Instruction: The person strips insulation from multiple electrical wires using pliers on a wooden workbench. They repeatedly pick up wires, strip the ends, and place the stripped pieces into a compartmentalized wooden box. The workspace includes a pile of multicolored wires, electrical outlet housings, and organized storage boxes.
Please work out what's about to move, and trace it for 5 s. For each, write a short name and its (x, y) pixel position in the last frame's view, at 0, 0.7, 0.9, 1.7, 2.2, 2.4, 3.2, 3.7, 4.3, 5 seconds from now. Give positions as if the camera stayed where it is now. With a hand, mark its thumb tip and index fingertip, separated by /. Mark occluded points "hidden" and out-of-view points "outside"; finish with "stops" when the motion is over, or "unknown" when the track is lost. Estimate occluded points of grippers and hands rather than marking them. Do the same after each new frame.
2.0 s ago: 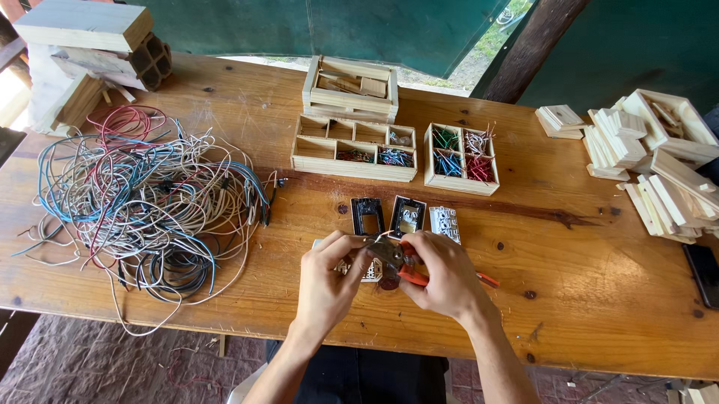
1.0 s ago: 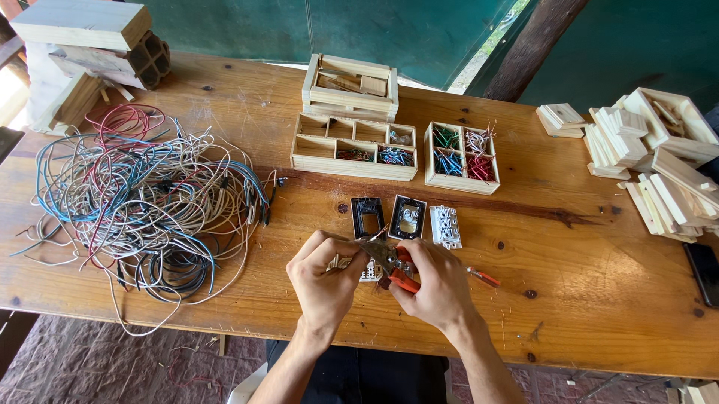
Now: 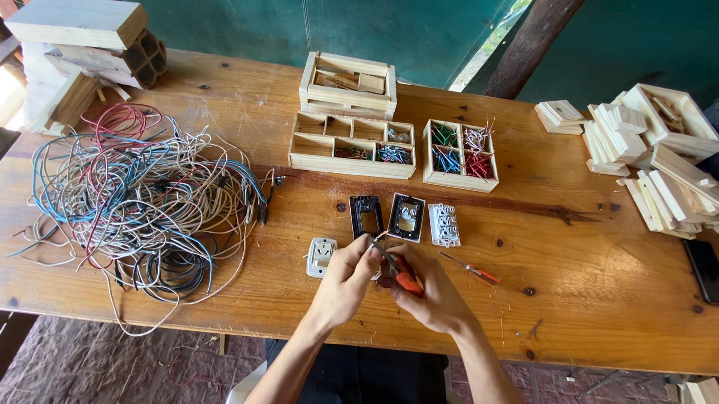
orange-handled pliers: (399, 270) (422, 247) (422, 246) (433, 214) (440, 224) (422, 225) (404, 255) (402, 257) (409, 263) (412, 267)
short white wire piece: (376, 239) (350, 237) (358, 224) (381, 173) hidden hidden hidden hidden hidden hidden
short white wire with copper end: hidden hidden hidden hidden hidden (395, 176) (391, 221) (387, 221) (392, 233) (388, 240)
left hand: (372, 250)/(377, 269) (366, 238)/(355, 265) (369, 226)/(363, 254) (402, 167)/(402, 175) (395, 156)/(382, 146) (387, 185)/(393, 186) (383, 238)/(381, 231) (374, 235)/(378, 230) (379, 248)/(387, 263) (379, 251)/(388, 268)
right hand: (390, 291)/(378, 266) (415, 274)/(407, 249) (415, 275)/(403, 249) (425, 232)/(427, 195) (436, 239)/(441, 206) (419, 241)/(421, 205) (404, 271)/(401, 235) (402, 274)/(396, 240) (407, 276)/(397, 240) (413, 283)/(396, 245)

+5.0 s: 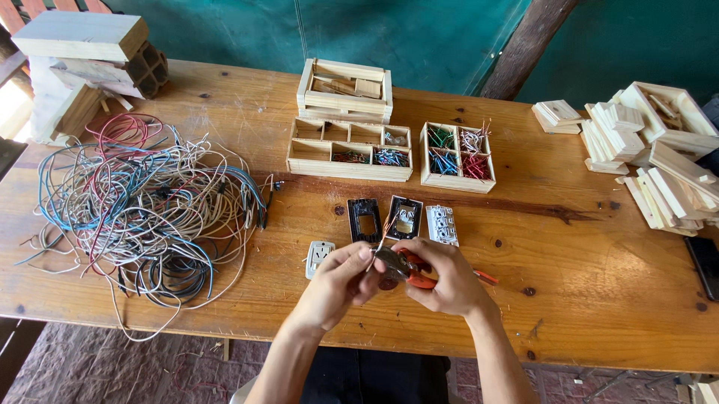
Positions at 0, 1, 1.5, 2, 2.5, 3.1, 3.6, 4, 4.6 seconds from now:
orange-handled pliers: (406, 268) (401, 270) (398, 272) (398, 276) (399, 272) (410, 209) (399, 168) (403, 173) (401, 224)
short white wire with copper end: (381, 242) (380, 239) (377, 238) (372, 243) (370, 240) (337, 239) (326, 212) (367, 151) hidden
left hand: (371, 253)/(380, 270) (365, 252)/(372, 275) (371, 253)/(355, 274) (388, 265)/(353, 272) (390, 257)/(344, 268) (363, 240)/(321, 265) (342, 222)/(321, 245) (379, 148)/(374, 144) (353, 193)/(362, 197)
right hand: (407, 284)/(389, 247) (402, 289)/(388, 252) (398, 292)/(379, 258) (394, 295)/(377, 266) (389, 289)/(378, 259) (404, 227)/(401, 215) (398, 180)/(405, 168) (397, 186)/(401, 189) (385, 235)/(385, 204)

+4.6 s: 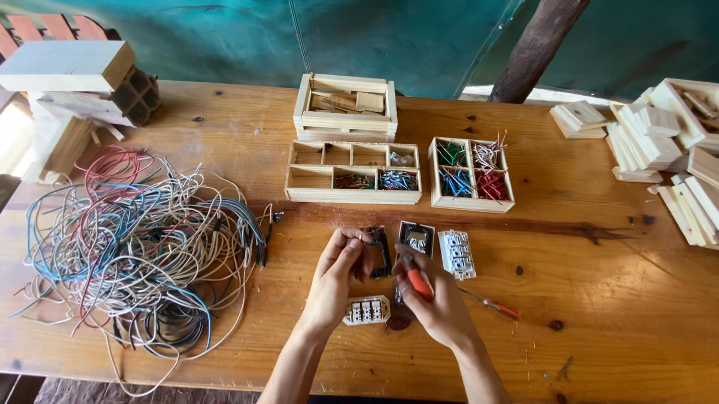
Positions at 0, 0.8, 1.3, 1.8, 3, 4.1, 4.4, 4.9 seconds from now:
orange-handled pliers: (412, 270) (437, 295) (435, 284) (435, 279) (443, 269) (449, 270) (461, 273) (416, 291)
longer white wire with copper tip: (366, 238) (401, 313) (397, 305) (400, 296) (405, 290) (406, 291) (400, 287) (389, 278)
left hand: (356, 241)/(367, 244) (406, 324)/(413, 332) (401, 311)/(395, 307) (399, 306)/(404, 300) (410, 306)/(408, 298) (401, 303)/(411, 297) (400, 293)/(399, 293) (391, 282)/(397, 280)
right hand: (394, 285)/(393, 246) (405, 310)/(407, 280) (407, 296)/(411, 265) (407, 289)/(412, 261) (413, 279)/(415, 254) (416, 279)/(421, 256) (421, 279)/(427, 253) (387, 302)/(391, 272)

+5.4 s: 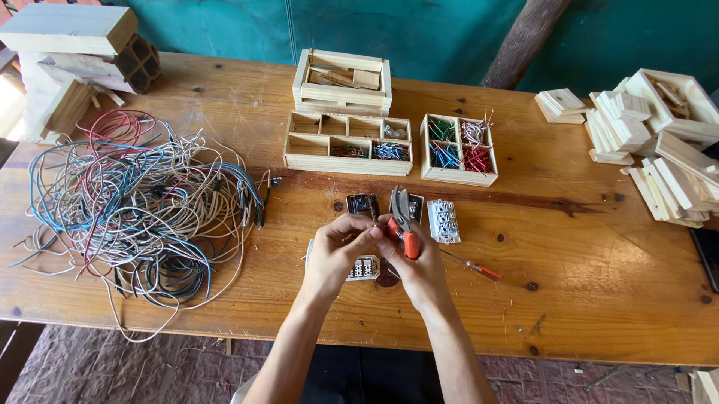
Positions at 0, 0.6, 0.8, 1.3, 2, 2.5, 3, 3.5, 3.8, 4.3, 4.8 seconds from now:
orange-handled pliers: (404, 226) (393, 243) (396, 242) (397, 244) (395, 246) (395, 247) (393, 248) (398, 251) (403, 261) stops
longer white wire with copper tip: (373, 215) (366, 204) (367, 205) (374, 206) (372, 209) (376, 208) (374, 210) (376, 214) (379, 224) (386, 237) (381, 228)
left hand: (383, 229)/(384, 227) (361, 220)/(357, 200) (361, 220)/(343, 201) (367, 225)/(353, 210) (366, 231)/(373, 229) (362, 229)/(362, 228) (359, 230)/(360, 230) (362, 234)/(368, 237) (367, 244)/(373, 258) (374, 256)/(372, 267) (368, 247)/(369, 265)
right hand: (375, 235)/(381, 217) (394, 256)/(390, 225) (398, 256)/(393, 223) (398, 259)/(391, 228) (397, 264)/(387, 237) (396, 265)/(388, 232) (396, 267)/(386, 232) (401, 266)/(391, 237) (404, 273)/(387, 247) (394, 270)/(388, 254) (397, 273)/(394, 252)

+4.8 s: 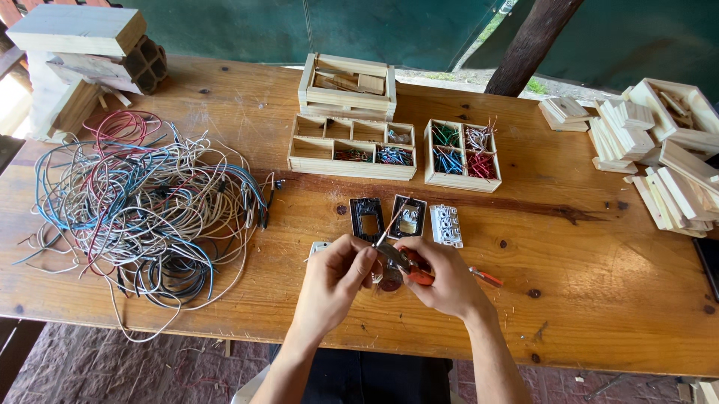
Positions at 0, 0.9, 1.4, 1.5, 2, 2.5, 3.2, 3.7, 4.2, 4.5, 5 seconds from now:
left hand: (372, 250)/(373, 269) (365, 243)/(359, 245) (371, 249)/(367, 249) (371, 250)/(365, 253) (373, 255)/(371, 260) (374, 254)/(380, 266) (376, 253)/(372, 274) (371, 246)/(371, 234) (371, 248)/(372, 242) (368, 254)/(363, 273) (368, 250)/(369, 269)
right hand: (400, 277)/(397, 256) (395, 275)/(392, 254) (385, 277)/(382, 261) (386, 278)/(384, 260) (396, 275)/(394, 260) (396, 277)/(391, 258) (390, 276)/(388, 258) (392, 285)/(387, 260) (395, 282)/(388, 260) (386, 287)/(383, 259) (393, 279)/(387, 251)

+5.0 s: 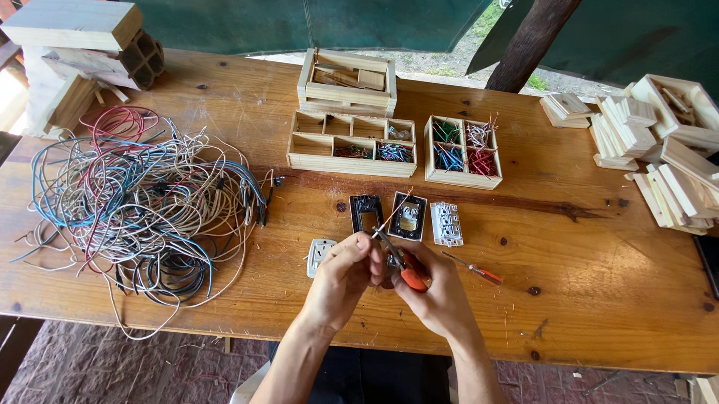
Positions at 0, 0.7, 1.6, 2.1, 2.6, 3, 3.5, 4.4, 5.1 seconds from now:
orange-handled pliers: (403, 265) (399, 268) (390, 278) (391, 279) (392, 278) (391, 278) (404, 278) (401, 271) (397, 273)
longer white wire with copper tip: (386, 222) (383, 231) (376, 231) (375, 232) (375, 232) (375, 231) (378, 236) (385, 234) (385, 239)
left hand: (367, 247)/(368, 266) (368, 240)/(361, 264) (363, 249)/(355, 273) (359, 249)/(355, 273) (363, 249)/(358, 273) (362, 249)/(355, 272) (361, 252)/(354, 278) (355, 246)/(368, 266) (367, 249)/(366, 271)
right hand: (392, 276)/(387, 248) (387, 282)/(381, 244) (386, 292)/(374, 262) (380, 290)/(373, 262) (377, 292)/(373, 260) (377, 295)/(373, 262) (390, 292)/(377, 260) (396, 289)/(388, 264) (402, 283)/(392, 252)

